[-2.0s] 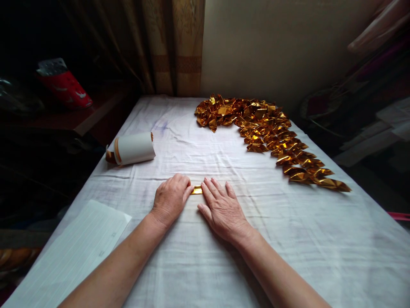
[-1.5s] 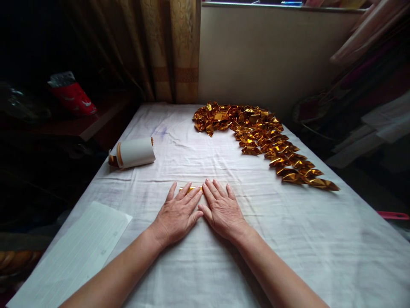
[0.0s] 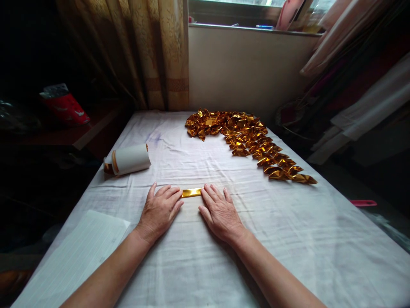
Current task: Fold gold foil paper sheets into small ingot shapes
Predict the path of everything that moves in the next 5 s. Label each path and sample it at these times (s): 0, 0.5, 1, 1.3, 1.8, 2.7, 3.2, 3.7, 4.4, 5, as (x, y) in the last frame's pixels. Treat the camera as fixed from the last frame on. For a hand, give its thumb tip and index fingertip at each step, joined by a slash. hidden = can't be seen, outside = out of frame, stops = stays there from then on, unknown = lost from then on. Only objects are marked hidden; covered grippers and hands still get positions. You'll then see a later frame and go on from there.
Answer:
gold foil paper sheet: (192, 192) (192, 198) (194, 199) (195, 198) (194, 203) (194, 199) stops
left hand: (180, 202)/(184, 193) (182, 204)/(184, 192) (183, 206)/(186, 205) (184, 208)/(187, 205) (185, 205)/(186, 196) (186, 214)/(188, 210) (182, 208)/(183, 209) (182, 206)/(187, 203) (184, 207)/(188, 206) (196, 220)/(197, 209)
right hand: (201, 206)/(200, 189) (205, 202)/(203, 191) (208, 201)/(203, 198) (209, 201)/(206, 202) (207, 206)/(207, 213) (203, 208)/(199, 206) (204, 202)/(202, 203) (204, 198)/(204, 193) (201, 209)/(198, 201) (204, 206)/(201, 200)

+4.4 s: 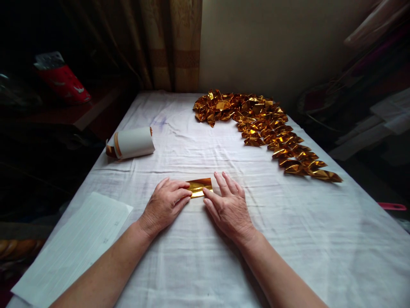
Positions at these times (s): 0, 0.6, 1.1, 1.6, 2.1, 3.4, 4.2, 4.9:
gold foil paper sheet: (197, 188) (196, 187) (196, 188) (196, 189) (198, 184) (196, 194) (204, 197) (206, 200)
left hand: (188, 197)/(192, 195) (200, 211)/(201, 199) (195, 205)/(190, 205) (189, 208)/(186, 207) (190, 203)/(190, 189) (189, 196)/(189, 184) (191, 202)/(193, 206) (194, 203)/(193, 199)
right hand: (205, 200)/(203, 191) (210, 197)/(207, 190) (211, 196)/(207, 190) (212, 196)/(207, 190) (214, 195)/(210, 195) (207, 197)/(200, 191) (214, 206)/(214, 205) (219, 200)/(223, 205)

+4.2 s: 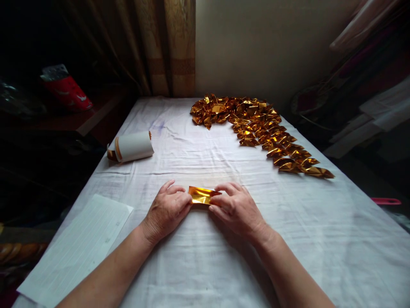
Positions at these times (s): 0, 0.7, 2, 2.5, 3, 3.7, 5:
left hand: (189, 201)/(190, 204) (192, 202)/(191, 198) (193, 204)/(189, 206) (193, 203)/(190, 202) (189, 201)/(189, 197) (206, 226)/(209, 204) (195, 202)/(198, 192)
right hand: (211, 205)/(211, 203) (216, 199)/(220, 203) (219, 195)/(221, 199) (218, 195)/(221, 198) (217, 194)/(221, 199) (218, 194)/(221, 198) (217, 197)/(214, 193)

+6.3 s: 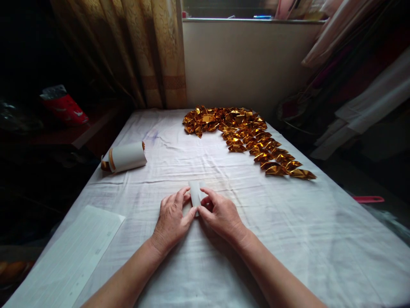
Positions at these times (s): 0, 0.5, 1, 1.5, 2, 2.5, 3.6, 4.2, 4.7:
gold foil paper sheet: (195, 196) (201, 199) (201, 201) (199, 205) (199, 206) (197, 207) (198, 206) (201, 204) (197, 200)
left hand: (193, 207)/(191, 191) (199, 211)/(199, 199) (198, 221)/(200, 204) (190, 212)/(191, 214) (187, 208)/(188, 204) (188, 205)/(186, 198) (187, 204)/(186, 196) (194, 207)/(194, 204) (187, 195)/(186, 197)
right hand: (201, 207)/(199, 190) (210, 193)/(202, 184) (212, 195)/(209, 194) (211, 202)/(207, 202) (211, 197)/(210, 201) (210, 196)/(212, 199) (209, 193)/(213, 195) (210, 193)/(212, 194) (210, 192)/(211, 192)

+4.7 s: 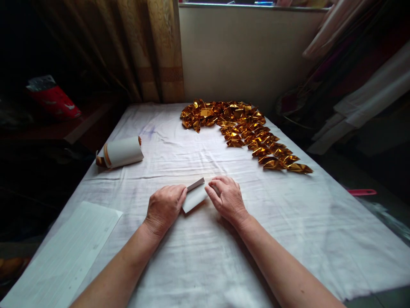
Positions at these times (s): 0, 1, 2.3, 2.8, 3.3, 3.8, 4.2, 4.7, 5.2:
gold foil paper sheet: (195, 195) (193, 195) (186, 194) (189, 195) (187, 191) (187, 193) (187, 194) (187, 195) (190, 200)
left hand: (184, 189)/(184, 192) (193, 200)/(193, 177) (176, 195)/(178, 184) (177, 188)/(181, 177) (185, 209)/(185, 199) (176, 206)/(181, 205) (176, 209)/(178, 207) (182, 211)/(181, 207) (181, 208)/(182, 201)
right hand: (207, 186)/(208, 187) (207, 192)/(204, 195) (193, 207)/(188, 206) (188, 212)/(179, 210) (190, 211)/(181, 206) (200, 206)/(192, 203) (199, 204)/(193, 203) (199, 207)/(192, 201) (202, 194)/(196, 190)

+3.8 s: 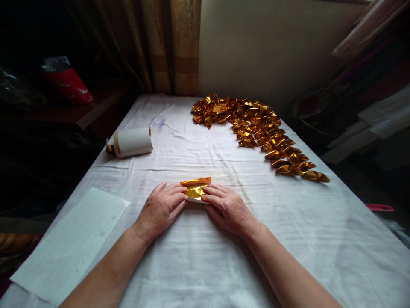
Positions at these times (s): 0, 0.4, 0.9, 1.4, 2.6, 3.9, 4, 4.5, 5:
gold foil paper sheet: (195, 190) (195, 191) (195, 192) (198, 197) (203, 189) (192, 192) (190, 190) (190, 175) (191, 192)
left hand: (183, 202)/(187, 201) (182, 204)/(185, 203) (190, 207)/(188, 203) (188, 204)/(189, 197) (187, 198)/(192, 186) (177, 189)/(172, 170) (174, 187)/(168, 169) (186, 195)/(189, 189) (176, 185)/(172, 169)
right hand: (207, 204)/(200, 200) (207, 202)/(201, 200) (207, 205)/(200, 199) (210, 192)/(205, 188) (212, 183)/(213, 185) (208, 182)/(206, 170) (209, 180)/(205, 172) (192, 189)/(188, 190) (204, 181)/(196, 178)

